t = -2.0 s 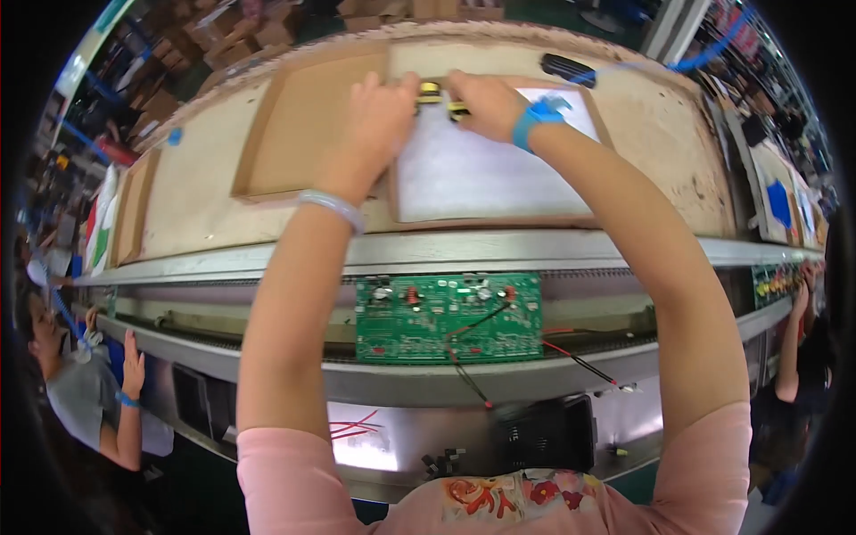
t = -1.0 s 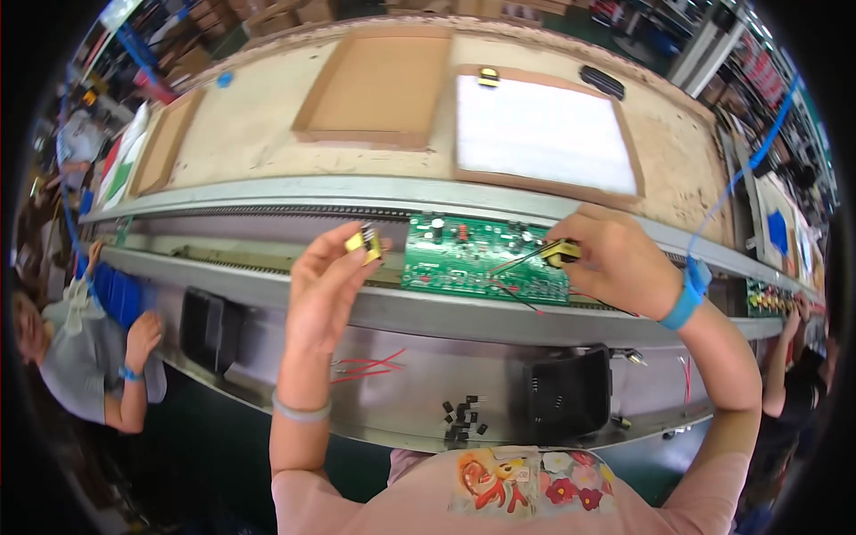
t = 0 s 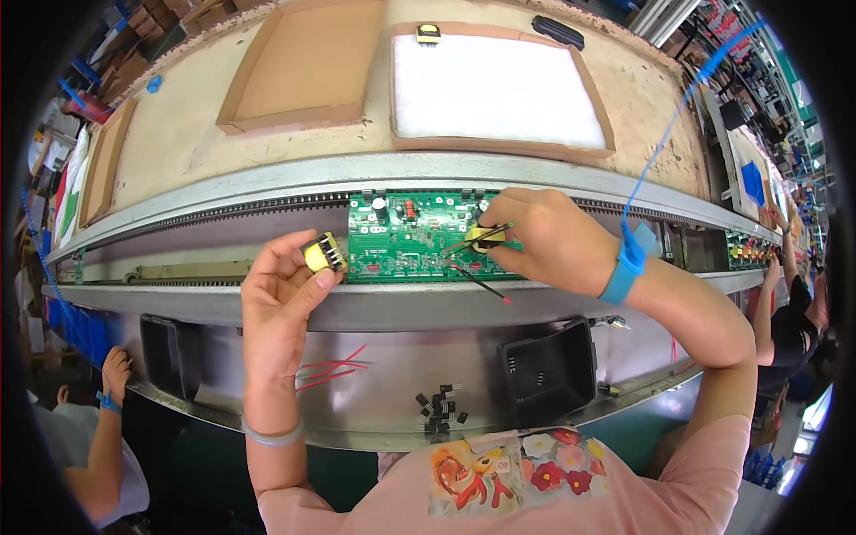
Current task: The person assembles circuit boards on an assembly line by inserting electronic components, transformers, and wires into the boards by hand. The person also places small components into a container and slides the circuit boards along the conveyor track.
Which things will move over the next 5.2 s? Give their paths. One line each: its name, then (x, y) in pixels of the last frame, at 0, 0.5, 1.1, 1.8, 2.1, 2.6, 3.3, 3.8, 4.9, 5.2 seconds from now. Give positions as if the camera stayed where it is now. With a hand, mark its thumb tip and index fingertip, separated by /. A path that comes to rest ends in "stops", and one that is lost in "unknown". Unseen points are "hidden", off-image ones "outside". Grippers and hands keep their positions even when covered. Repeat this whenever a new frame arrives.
yellow and black transformer: (484, 237) (478, 236) (467, 235) (471, 234) (478, 236) stops
yellow and black transformer: (324, 254) (323, 260) (324, 267) (316, 258) (302, 259) (299, 245) hidden hidden (317, 244) (339, 255)
left hand: (326, 272)/(312, 232) (319, 275)/(315, 237) (296, 260)/(310, 236) (304, 270)/(304, 230) (290, 270)/(287, 231) (290, 255)/(293, 227) (294, 242)/(296, 217) (287, 240)/(285, 217) (300, 257)/(296, 216) (337, 271)/(326, 228)
right hand: (499, 252)/(493, 226) (495, 250)/(487, 228) (494, 248)/(487, 233) (505, 234)/(490, 220) (652, 257)/(651, 243) (515, 384)/(525, 377) (721, 295)/(724, 291) (734, 323)/(722, 288) (739, 327)/(730, 302) (743, 318)/(734, 298)

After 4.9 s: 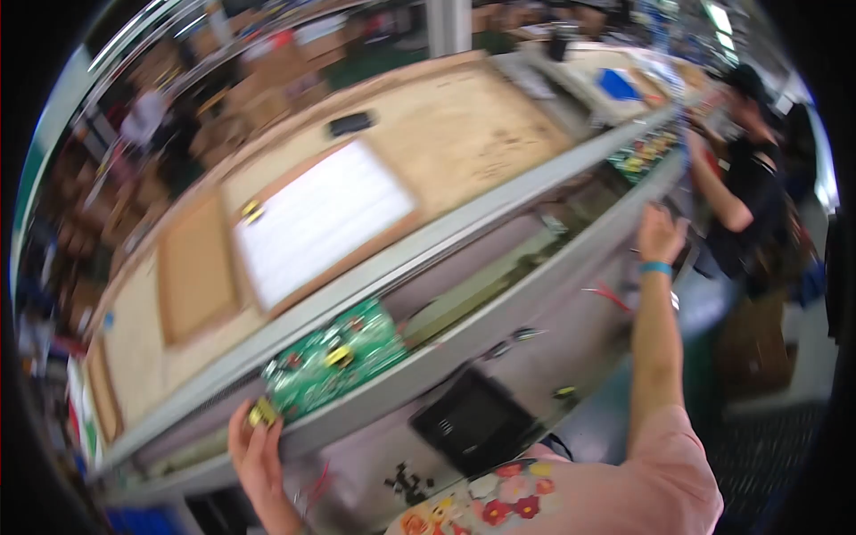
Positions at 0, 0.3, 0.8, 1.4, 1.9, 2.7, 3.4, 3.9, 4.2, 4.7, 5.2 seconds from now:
yellow and black transformer: (263, 413) (273, 416) (276, 401) (285, 396) (284, 395) (300, 384) stops
flat black four-pin component: hidden hidden hidden hidden hidden hidden (506, 342) (464, 397) (412, 390) (369, 370) (369, 371)
left hand: (257, 427)/(242, 401) (276, 428)/(257, 403) (271, 417)/(261, 393) (271, 411)/(275, 388) (273, 414)/(276, 390) (300, 397)/(295, 377) (290, 399)/(286, 377) (439, 465)/(442, 447) (475, 422)/(471, 422) (482, 429)/(483, 416) (436, 476)/(435, 463)

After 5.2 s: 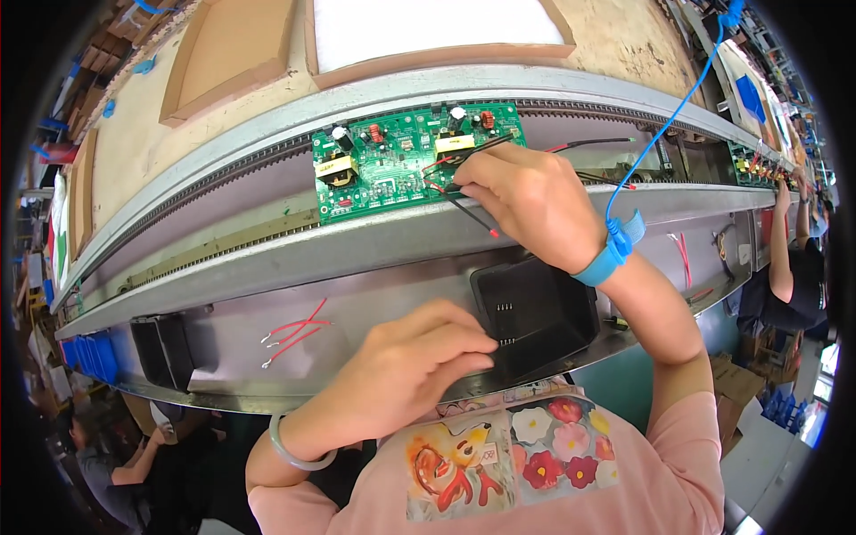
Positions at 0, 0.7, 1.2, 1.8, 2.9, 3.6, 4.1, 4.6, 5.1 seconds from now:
flat black four-pin component: (490, 350) (328, 211) (339, 206) stops
green and yellow capacitor: (619, 322) (619, 322) (619, 322) (619, 322) (619, 322) (619, 322) (631, 304) (505, 177) (490, 171)
left hand: (477, 366)/(489, 349) (315, 223)/(320, 202) (322, 213)/(317, 198) (322, 220)/(334, 211) (309, 223)/(325, 212) (293, 228)/(312, 224) (308, 225)/(324, 220) (311, 233)/(315, 200) (314, 235)/(320, 194)
right hand: (475, 186)/(472, 177) (477, 200)/(474, 193) (474, 198)/(472, 191) (474, 198)/(471, 189) (535, 242)/(521, 201) (636, 319)/(646, 298) (624, 318)/(628, 296) (520, 192)/(514, 164) (503, 183)/(498, 164)

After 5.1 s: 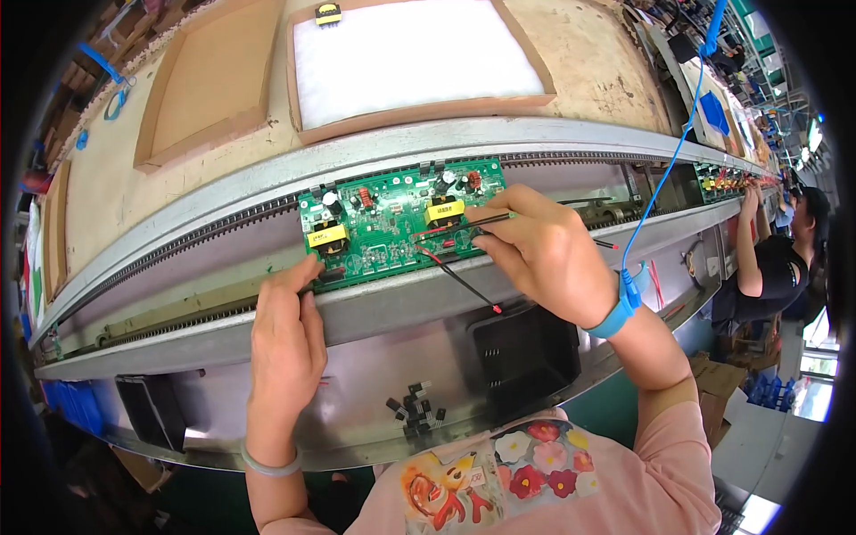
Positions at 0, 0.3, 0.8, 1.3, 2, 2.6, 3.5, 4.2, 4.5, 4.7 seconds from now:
dark green capacitor: hidden hidden hidden hidden hidden hidden (591, 285) (374, 270) (357, 258) (356, 257)
left hand: (305, 301)/(310, 261) (304, 300)/(310, 261) (305, 299)/(309, 261) (305, 299)/(308, 259) (306, 298)/(307, 258) (304, 300)/(307, 257) (300, 294)/(290, 237) (316, 293)/(301, 237) stops
right hand: (490, 244)/(485, 226) (480, 236)/(483, 224) (471, 226)/(478, 207) (485, 234)/(479, 218) (497, 237)/(482, 220) (488, 255)/(465, 237) (590, 296)/(598, 280) (411, 266)/(386, 256) (390, 256)/(364, 245) (389, 255)/(363, 246)

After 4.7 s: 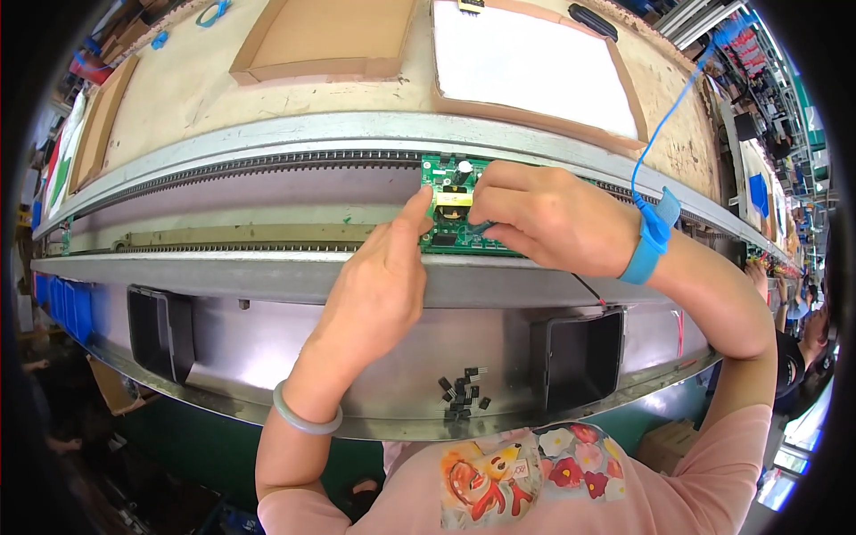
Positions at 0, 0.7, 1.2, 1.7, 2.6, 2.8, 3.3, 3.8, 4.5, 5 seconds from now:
black plastic bin: (579, 360) (579, 360) (589, 355) (633, 357) stops
small black transistor: hidden hidden hidden hidden (604, 285) (605, 263) (602, 251) (597, 248) (612, 271) (597, 252)
small black transistor: hidden hidden hidden hidden (482, 366) (495, 369) (515, 377) (536, 370) hidden hidden
left hand: (410, 255)/(423, 191) (409, 256)/(423, 199) (423, 388)/(454, 378) (412, 401)/(428, 390) (463, 372)/(462, 367) (479, 377)/(477, 367) (502, 382)/(512, 368) (520, 376)/(526, 358) (482, 405)/(499, 385) (477, 417)/(489, 413)
right hand: (500, 236)/(485, 220) (486, 251)/(485, 235) (544, 406)/(549, 393) (470, 395)/(465, 383) (602, 298)/(607, 292) (610, 276)/(612, 267) (613, 267)/(607, 252) (607, 265)/(602, 254) (614, 284)/(615, 276) (603, 259)/(601, 247)

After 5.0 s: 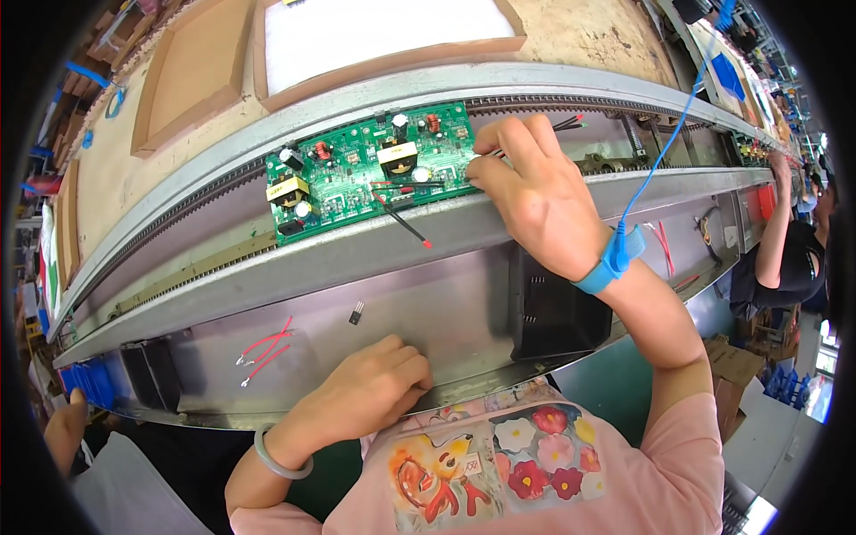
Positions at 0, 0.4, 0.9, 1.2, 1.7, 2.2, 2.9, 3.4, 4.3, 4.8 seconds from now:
small black transistor: hidden (428, 344) (441, 286) (466, 193) (454, 179) (455, 179) (454, 189) stops
small black transistor: hidden hidden hidden (417, 314) (442, 342) (436, 336) (426, 312) (435, 315) (441, 194) hidden
left hand: (412, 393)/(421, 387) (438, 361)/(455, 331) (426, 294)/(434, 281) (438, 312)/(438, 277) (432, 345)/(430, 317) (435, 344)/(435, 319) (427, 331)/(422, 310) (422, 344)/(413, 313) (397, 384)/(423, 366) (326, 251)/(326, 235)
right hand: (496, 186)/(482, 172) (493, 189)/(480, 177) (464, 297)/(458, 273) (490, 215)/(482, 210) (481, 177)/(470, 171) (479, 179)/(472, 173) (466, 276)/(459, 258) (461, 305)/(454, 294) (462, 194)/(450, 180) (422, 387)/(411, 370)

